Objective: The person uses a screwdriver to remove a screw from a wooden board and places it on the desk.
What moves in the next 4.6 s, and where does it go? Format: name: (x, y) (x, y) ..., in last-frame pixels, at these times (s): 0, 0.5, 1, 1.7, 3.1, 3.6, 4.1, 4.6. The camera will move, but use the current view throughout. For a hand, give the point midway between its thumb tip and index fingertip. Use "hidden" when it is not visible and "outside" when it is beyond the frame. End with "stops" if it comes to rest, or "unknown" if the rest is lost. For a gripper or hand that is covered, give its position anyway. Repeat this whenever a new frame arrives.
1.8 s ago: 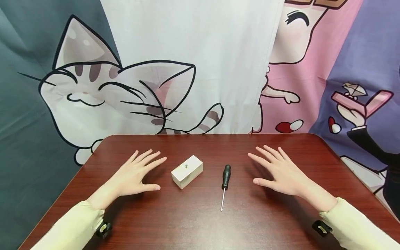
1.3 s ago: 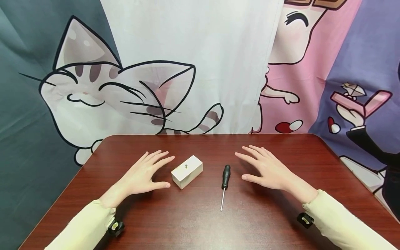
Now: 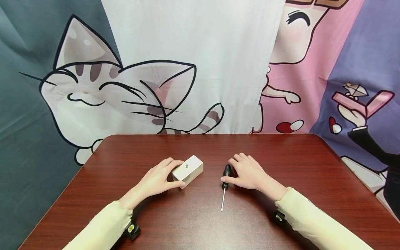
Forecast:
pale wooden block: (188, 172) (188, 171) (188, 171) (190, 173) (195, 176) (200, 180) (203, 181) (205, 182)
black-handled screwdriver: (226, 183) (225, 183) (227, 185) (231, 182) (234, 181) (236, 179) (234, 174) (233, 169)
small metal screw: (187, 166) (187, 166) (187, 166) (188, 167) (193, 170) (199, 174) (201, 176) (203, 177)
left hand: (184, 175) (183, 175) (183, 175) (183, 177) (187, 178) (191, 180) (194, 182) (196, 182)
right hand: (225, 174) (223, 176) (221, 177) (222, 179) (223, 176) (226, 171) (226, 165) (227, 159)

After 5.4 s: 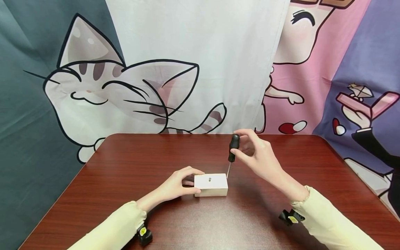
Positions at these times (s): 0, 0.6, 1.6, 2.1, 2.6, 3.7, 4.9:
pale wooden block: (211, 185) (216, 187) (219, 190) stops
black-handled screwdriver: (233, 153) (227, 154) (228, 160) (228, 162) (226, 165) stops
small metal screw: (210, 179) (215, 181) (217, 184) (218, 186) stops
left hand: (203, 185) (208, 187) (210, 189) stops
right hand: (232, 143) (229, 144) (228, 151) (224, 152) (226, 158) (224, 155) (223, 152)

